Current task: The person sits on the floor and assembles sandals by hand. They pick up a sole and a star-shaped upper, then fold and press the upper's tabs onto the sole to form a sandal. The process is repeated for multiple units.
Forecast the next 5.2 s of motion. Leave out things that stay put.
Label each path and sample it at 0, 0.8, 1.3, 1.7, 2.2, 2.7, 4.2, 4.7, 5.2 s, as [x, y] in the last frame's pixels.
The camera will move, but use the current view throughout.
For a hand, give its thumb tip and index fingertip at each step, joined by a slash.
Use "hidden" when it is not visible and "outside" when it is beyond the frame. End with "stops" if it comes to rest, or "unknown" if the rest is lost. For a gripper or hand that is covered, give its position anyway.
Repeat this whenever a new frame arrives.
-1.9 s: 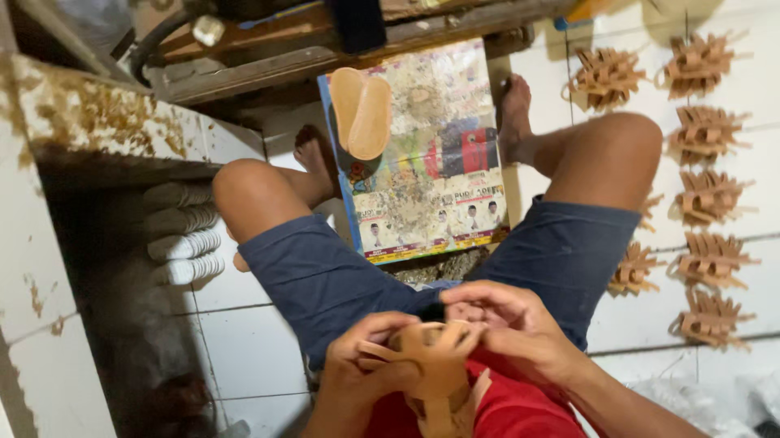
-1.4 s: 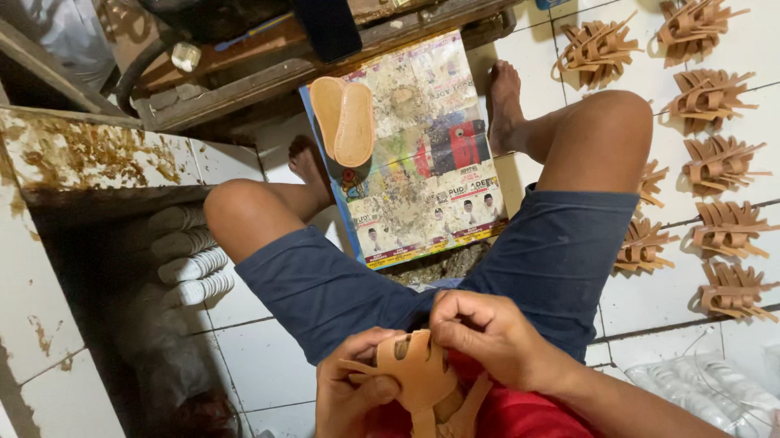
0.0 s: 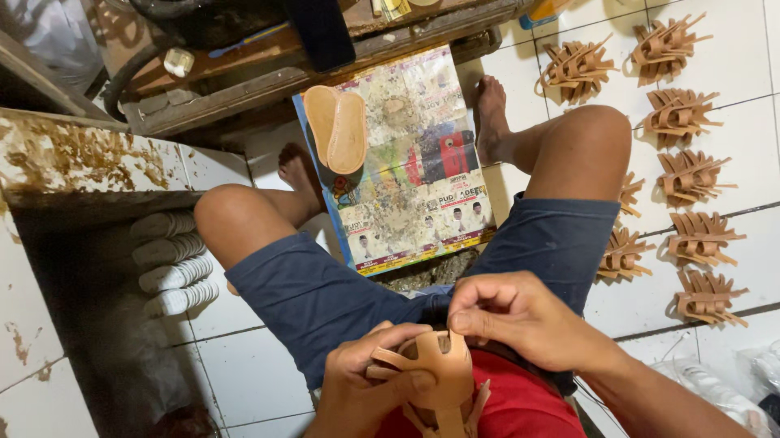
tan strappy sandal on a shoe last: [441, 384] [450, 381] [458, 398] [461, 401] [444, 398] [445, 380] [410, 260] [429, 178] [347, 208]
left hand: [429, 385]/[426, 338] [448, 372]/[412, 298] [424, 363]/[430, 363] [426, 364]/[442, 281] [421, 358]/[430, 362] [422, 336]/[444, 313] [380, 257]/[384, 223] [443, 228]/[426, 214] [334, 253]/[315, 232]
right hand: [459, 321]/[458, 332] [481, 358]/[465, 284] [490, 385]/[473, 336] [493, 391]/[472, 328] [471, 397]/[467, 274] [469, 371]/[468, 268] [449, 299]/[463, 260] [479, 205]/[465, 191] [383, 268]/[384, 237]

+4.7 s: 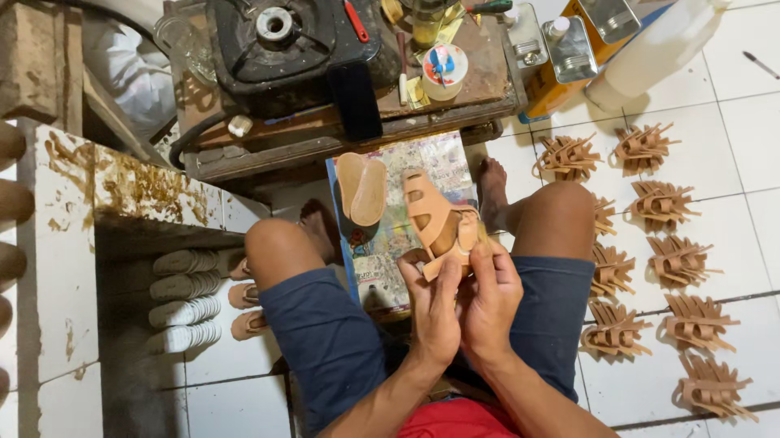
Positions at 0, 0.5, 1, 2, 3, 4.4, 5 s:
tan strappy sandal on a shoe last: [441, 225] [373, 243] [315, 274] [323, 277] [333, 300] [381, 251] [401, 265]
left hand: [451, 265]/[437, 254] [359, 279]/[344, 261] [320, 278]/[305, 266] [324, 278]/[309, 270] [338, 326]/[320, 316] [340, 293]/[382, 264] [372, 298]/[412, 284]
right hand: [481, 250]/[470, 239] [401, 291]/[405, 263] [317, 268]/[318, 255] [320, 267]/[327, 256] [338, 309]/[328, 270] [360, 216]/[359, 232] [384, 235]/[404, 220]

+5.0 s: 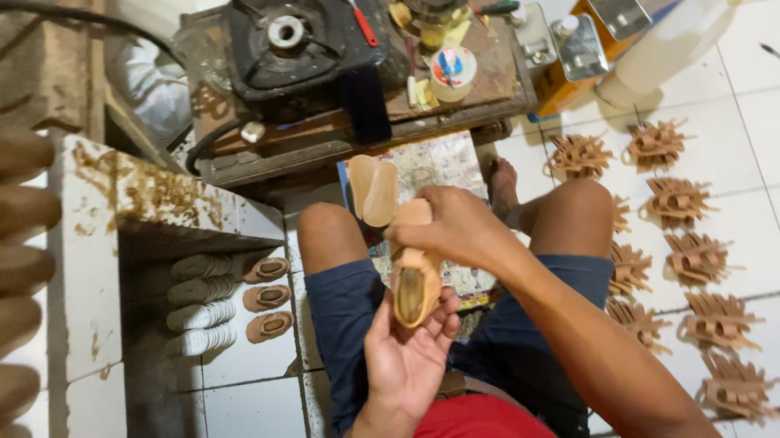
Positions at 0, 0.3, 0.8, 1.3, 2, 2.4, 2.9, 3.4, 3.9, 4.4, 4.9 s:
tan strappy sandal on a shoe last: [414, 264] [404, 275] [352, 269] [337, 281] [344, 289] [341, 293] [387, 235] [388, 244] [395, 252] [381, 257] [333, 252]
left hand: [386, 297]/[426, 283] [379, 293]/[419, 285] [342, 308]/[318, 299] [337, 307]/[320, 298] [336, 306]/[325, 299] [343, 314]/[332, 293] [393, 287]/[339, 265] [377, 283]/[365, 232] [387, 280]/[365, 237] [365, 261]/[372, 233] [311, 246]/[323, 221]
right hand: [397, 234]/[416, 220] [388, 246]/[414, 219] [383, 283]/[367, 234] [338, 275]/[323, 260] [357, 282]/[333, 274] [365, 296]/[338, 291] [391, 289]/[404, 228] [388, 297]/[396, 229] [407, 287]/[408, 235] [406, 264]/[396, 230] [354, 236]/[340, 210]

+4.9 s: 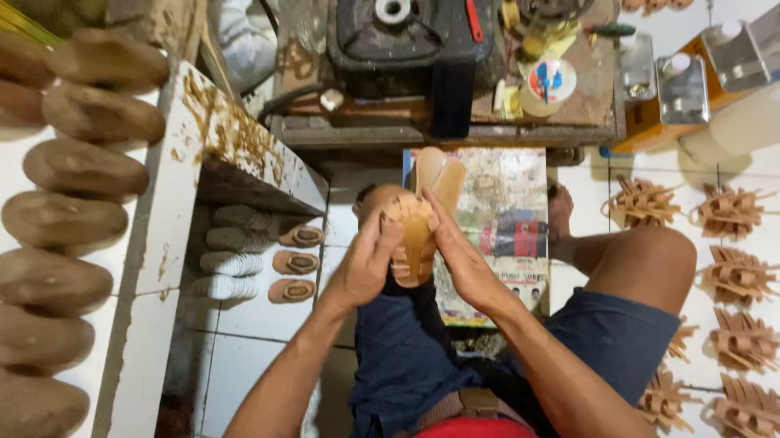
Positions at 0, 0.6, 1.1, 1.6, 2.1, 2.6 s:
tan strappy sandal on a shoe last: [409, 236] [410, 257] [425, 252] [443, 266] [455, 285] [309, 260]
left hand: [393, 224]/[406, 203] [417, 260]/[413, 240] [371, 231]/[422, 205] [409, 234]/[456, 227] [432, 260]/[439, 235] [274, 272]/[286, 251]
right hand: [437, 226]/[424, 196] [432, 264]/[422, 234] [460, 294]/[456, 283] [488, 293]/[497, 270] [454, 290]/[475, 270] [487, 278]/[484, 270]

